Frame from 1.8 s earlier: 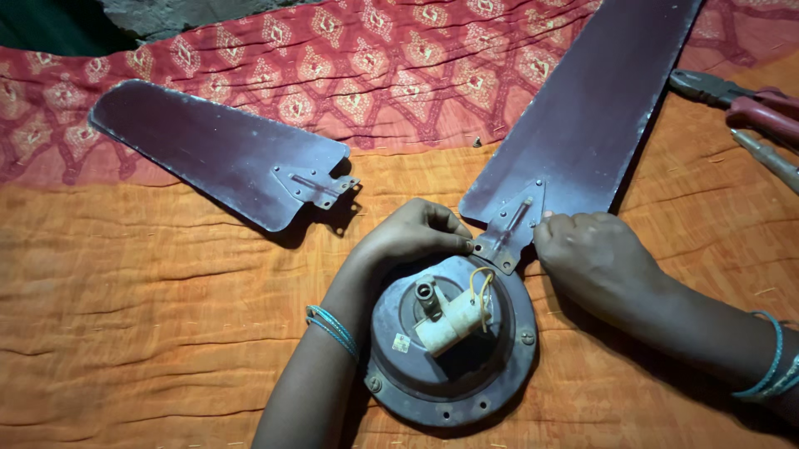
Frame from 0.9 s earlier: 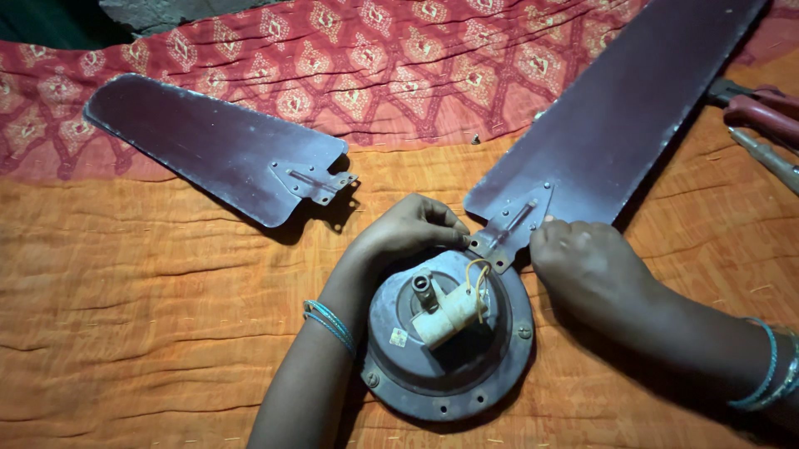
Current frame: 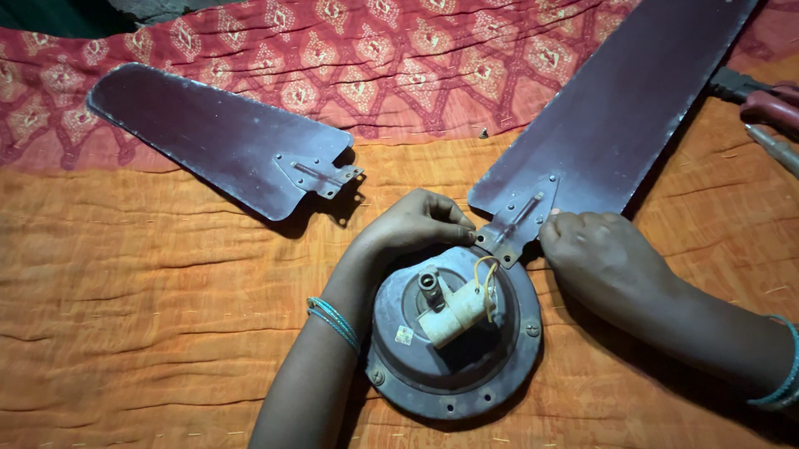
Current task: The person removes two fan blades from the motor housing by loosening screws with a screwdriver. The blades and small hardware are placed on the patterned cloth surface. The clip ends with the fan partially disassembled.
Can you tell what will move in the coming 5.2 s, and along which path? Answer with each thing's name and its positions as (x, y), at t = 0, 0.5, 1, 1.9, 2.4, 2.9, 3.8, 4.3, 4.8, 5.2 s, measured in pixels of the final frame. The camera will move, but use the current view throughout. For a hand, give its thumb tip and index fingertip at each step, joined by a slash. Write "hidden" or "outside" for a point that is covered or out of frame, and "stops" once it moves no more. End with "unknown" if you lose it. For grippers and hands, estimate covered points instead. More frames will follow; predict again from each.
long maroon fan blade: (612, 107) (609, 108) (610, 107) (612, 107) (613, 109) (609, 108) (610, 103) (597, 99) (598, 100) (604, 100)
right hand: (572, 247)/(567, 244) (568, 249)/(564, 244) (571, 246)/(567, 242) (573, 249)/(567, 245) (575, 251)/(568, 246) (571, 248)/(569, 242) (524, 260)/(520, 246) (515, 260)/(490, 239) (513, 263)/(492, 245) (522, 260)/(496, 241)

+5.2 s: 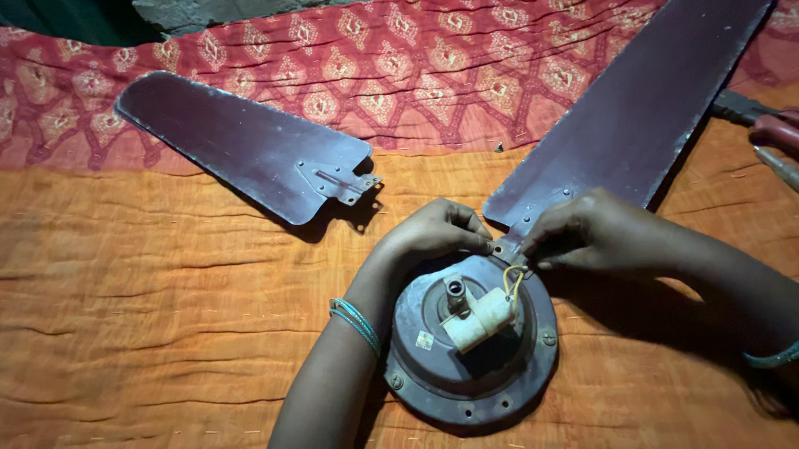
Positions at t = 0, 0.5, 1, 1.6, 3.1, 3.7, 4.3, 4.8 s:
right hand: (541, 269)/(516, 249) (532, 277)/(511, 262) (542, 274)/(514, 260) (550, 262)/(523, 248) (532, 279)/(529, 261) (543, 278)/(516, 262) stops

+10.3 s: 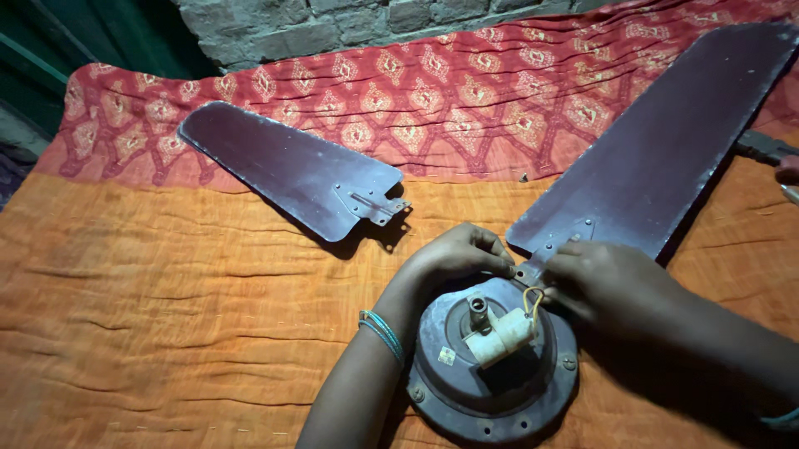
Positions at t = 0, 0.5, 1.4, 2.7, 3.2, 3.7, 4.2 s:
green-handled screwdriver with yellow shaft: hidden hidden hidden hidden outside (748, 184) (781, 162)
right hand: (545, 305)/(538, 280) (548, 307)/(536, 283) (569, 241)/(577, 227) (749, 162)/(753, 146) (736, 167)/(731, 149) (722, 189)/(702, 170) (708, 168)/(723, 154)

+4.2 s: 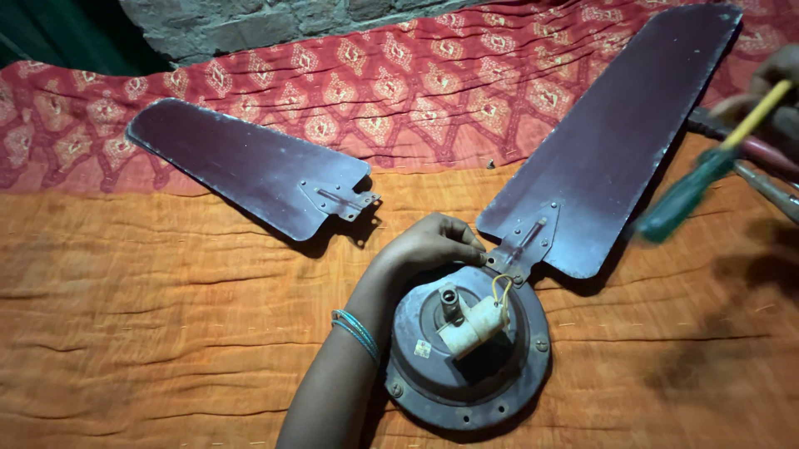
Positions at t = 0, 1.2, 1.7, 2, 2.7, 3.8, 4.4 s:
green-handled screwdriver with yellow shaft: (732, 142) (643, 143) (641, 138) (608, 134) (601, 133) (560, 145) (587, 141)
right hand: (666, 151)/(679, 137) (552, 187)/(558, 229) (549, 184)/(563, 229) (531, 198)/(548, 221) (517, 232)/(549, 233) (535, 248)/(525, 245) (528, 250)/(527, 241)

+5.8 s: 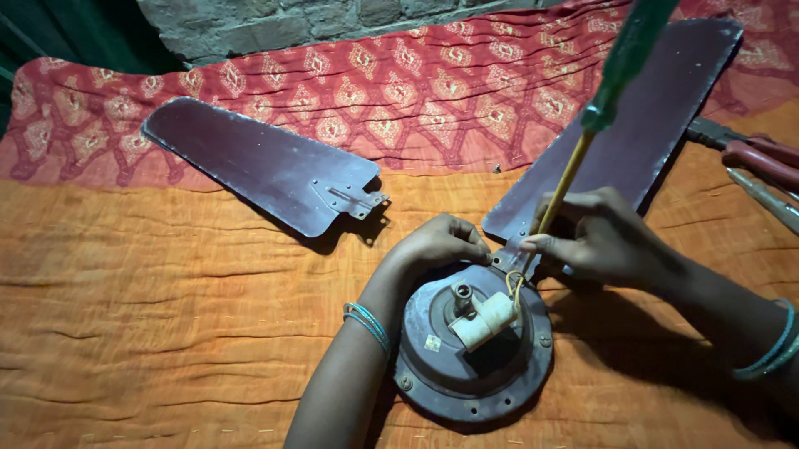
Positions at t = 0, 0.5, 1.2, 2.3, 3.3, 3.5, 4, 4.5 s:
long maroon fan blade: (614, 147) (617, 146) (601, 143) (604, 147) (593, 148) (600, 145) (579, 190) (567, 203)
green-handled screwdriver with yellow shaft: (586, 141) (594, 132) (653, 165) (644, 168) (621, 169) (633, 180) (565, 155) (589, 175)
right hand: (523, 247)/(540, 241) (528, 230)/(537, 235) (738, 90)/(700, 27) outside/(741, 76) (786, 45)/(696, 80) (773, 22)/(720, 94) outside/(620, 50) outside/(636, 82)

